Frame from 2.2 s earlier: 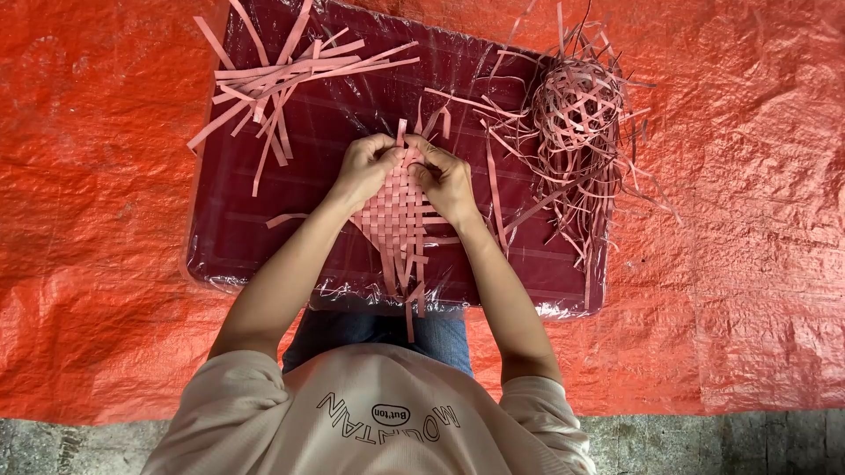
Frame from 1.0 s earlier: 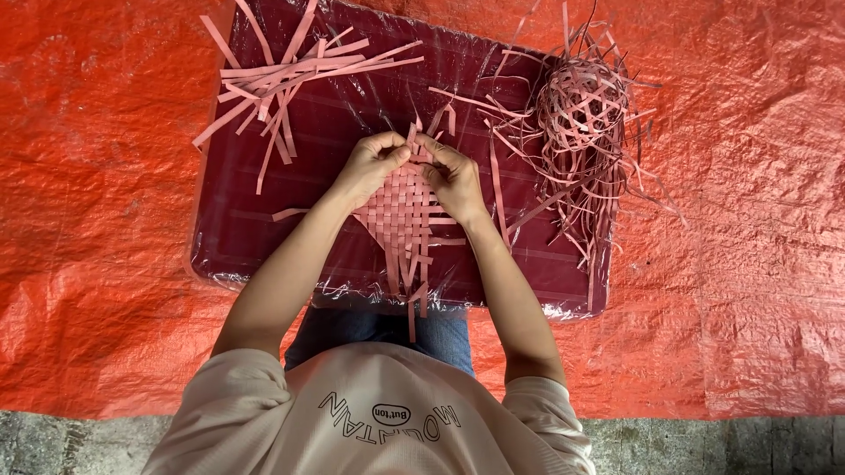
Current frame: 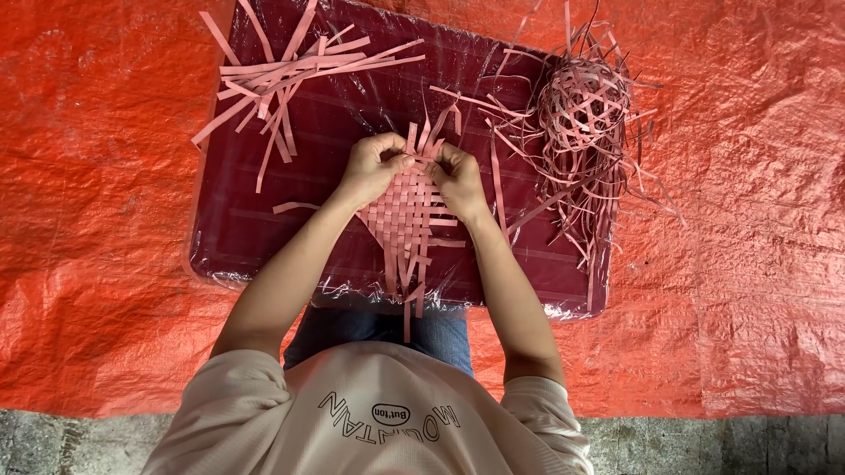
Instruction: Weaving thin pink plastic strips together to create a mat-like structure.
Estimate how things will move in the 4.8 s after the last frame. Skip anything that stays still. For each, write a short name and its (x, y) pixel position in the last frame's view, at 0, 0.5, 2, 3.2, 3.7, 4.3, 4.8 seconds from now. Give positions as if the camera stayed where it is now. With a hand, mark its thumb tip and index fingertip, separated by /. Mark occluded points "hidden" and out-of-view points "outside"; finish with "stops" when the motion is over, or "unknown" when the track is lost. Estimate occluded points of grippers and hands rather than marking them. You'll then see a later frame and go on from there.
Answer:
left hand: (416, 156)/(411, 154) (410, 152)/(410, 153) (403, 149)/(404, 150) (420, 150)/(414, 149) (412, 143)/(407, 149) (398, 121)/(401, 147) (411, 138)/(409, 152)
right hand: (416, 162)/(419, 170) (422, 168)/(416, 166) (404, 155)/(417, 159) (420, 150)/(422, 162) (410, 149)/(414, 153) (415, 147)/(424, 158) (405, 149)/(413, 150)

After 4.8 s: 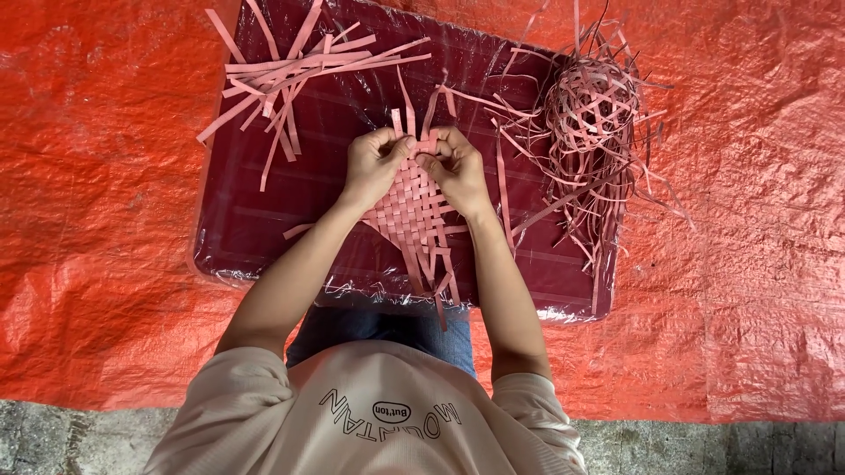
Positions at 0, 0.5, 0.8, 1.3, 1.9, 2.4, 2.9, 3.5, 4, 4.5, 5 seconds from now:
left hand: (416, 138)/(413, 152) (413, 138)/(414, 150) (411, 136)/(413, 147) (408, 137)/(412, 149) (412, 140)/(414, 153) (417, 148)/(416, 155) (421, 141)/(418, 155) (426, 155)/(414, 157) (430, 164)/(423, 143) (436, 165)/(431, 147) (429, 163)/(425, 154)
right hand: (409, 149)/(417, 150) (416, 154)/(421, 153) (423, 153)/(430, 135) (420, 152)/(419, 149) (420, 156)/(424, 140) (415, 158)/(417, 144) (409, 152)/(420, 149) (430, 141)/(431, 154) (431, 137)/(441, 151) (431, 141)/(436, 148) (426, 146)/(430, 149)

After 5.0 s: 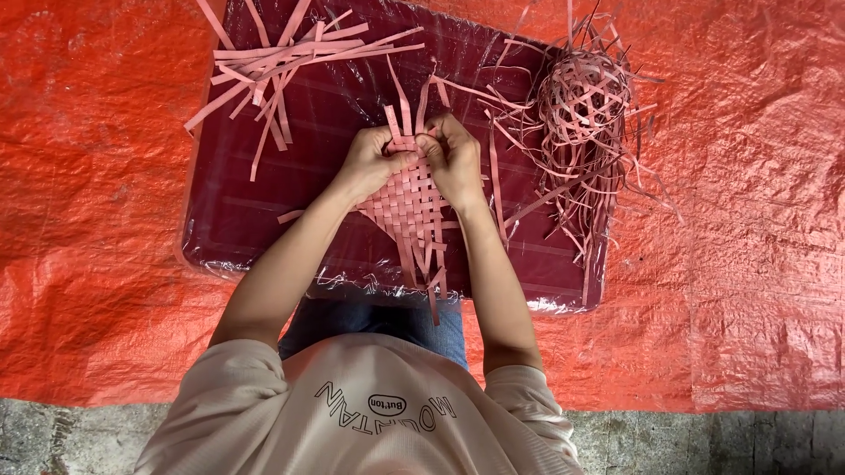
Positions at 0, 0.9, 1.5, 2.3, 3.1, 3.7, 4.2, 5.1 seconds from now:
pink woven mat: (407, 199) (402, 197) (403, 192) (401, 189) (386, 136) (384, 139) (388, 143) (400, 160)
left hand: (423, 154)/(419, 144) (422, 139)/(414, 147) (416, 125)/(403, 144) (413, 123)/(404, 142) (368, 69)/(358, 85) (371, 78)/(360, 96) (373, 81)/(361, 99) (392, 99)/(386, 104)
right hand: (419, 137)/(424, 140) (418, 129)/(414, 138) (420, 150)/(414, 137) (418, 143)/(410, 132) (445, 165)/(439, 144) (434, 176)/(428, 148) (431, 157)/(423, 131) (461, 128)/(478, 94)

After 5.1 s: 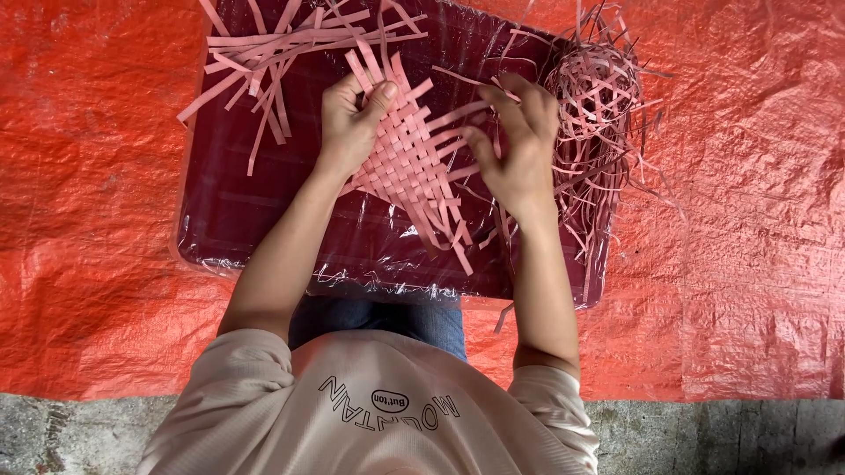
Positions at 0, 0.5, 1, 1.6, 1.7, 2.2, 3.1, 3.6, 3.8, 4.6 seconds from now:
pink woven mat: (403, 156) (402, 168) (406, 170) (405, 175) (406, 176) (408, 179) (400, 180) (399, 180) (406, 162) (408, 163)
left hand: (395, 91)/(389, 96) (412, 102)/(409, 106) (418, 108)/(419, 99) (417, 109)/(404, 128) (414, 110)/(402, 129) (429, 118)/(427, 112) (436, 121)/(440, 110) (458, 134)/(460, 117) (422, 63)/(407, 30) (411, 161)/(412, 152)
right hand: (468, 123)/(486, 88) (425, 114)/(416, 108) (429, 112)/(424, 109) (430, 111)/(425, 108) (433, 114)/(430, 111) (433, 115)/(432, 118) (429, 138)/(429, 126) (437, 148)/(448, 122) (454, 154)/(465, 136) (453, 160)/(474, 157)

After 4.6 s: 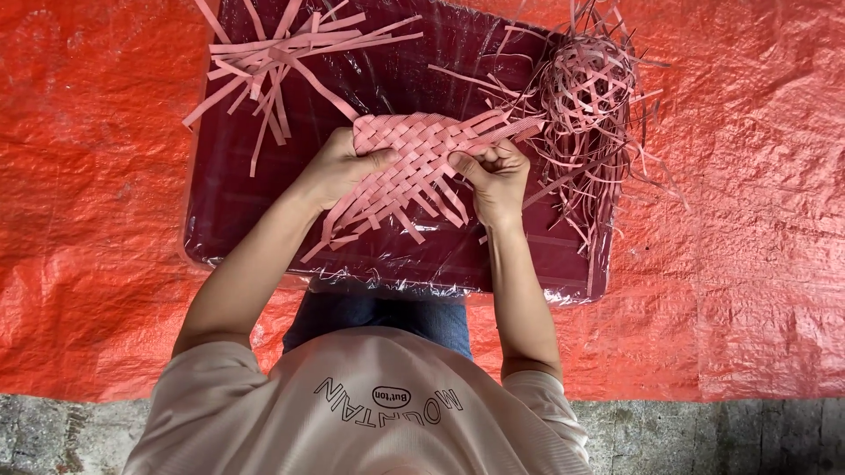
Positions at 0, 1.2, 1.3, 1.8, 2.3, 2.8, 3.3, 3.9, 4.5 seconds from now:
pink woven mat: (403, 158) (396, 172) (395, 173) (394, 183) (391, 187) (392, 187) (385, 177) stops
left hand: (405, 156)/(406, 147) (426, 163)/(429, 122) (427, 162)/(433, 125) (428, 169)/(426, 134) (429, 165)/(424, 137) (411, 138)/(420, 121) (411, 124)/(421, 108) (437, 129)/(430, 137) (436, 131)/(434, 121)
right hand: (448, 154)/(469, 151) (433, 159)/(452, 158) (425, 160)/(445, 156) (418, 164)/(445, 144) (424, 170)/(448, 153) (424, 164)/(446, 154) (429, 167)/(447, 149) (428, 169)/(450, 155) (426, 171)/(448, 157)

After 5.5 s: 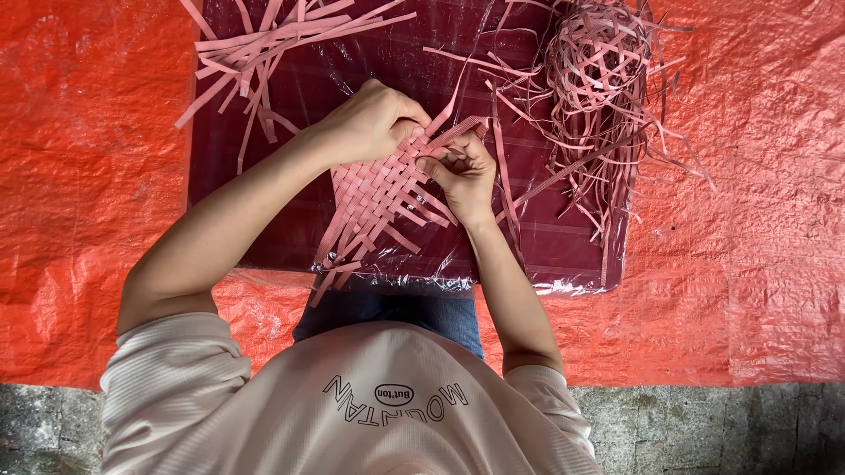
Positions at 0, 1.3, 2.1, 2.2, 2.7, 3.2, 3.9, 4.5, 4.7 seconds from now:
pink woven mat: (379, 174) (383, 176) (412, 179) (415, 181) (414, 187) (406, 189) (406, 190) (402, 197) (404, 198)
left hand: (416, 127)/(429, 123) (427, 147)/(431, 130) (412, 129)/(407, 120) (410, 131)/(407, 124) (415, 141)/(409, 137) (410, 136)/(399, 141) (409, 142)/(407, 135) (404, 143)/(387, 150) (404, 144)/(388, 150)
right hand: (420, 164)/(442, 148) (423, 161)/(443, 144) (435, 132)/(414, 111) (432, 132)/(417, 127) (430, 130)/(407, 113) (410, 135)/(407, 117) (388, 120)/(402, 110) (389, 101)/(382, 102) (387, 87)/(384, 107)

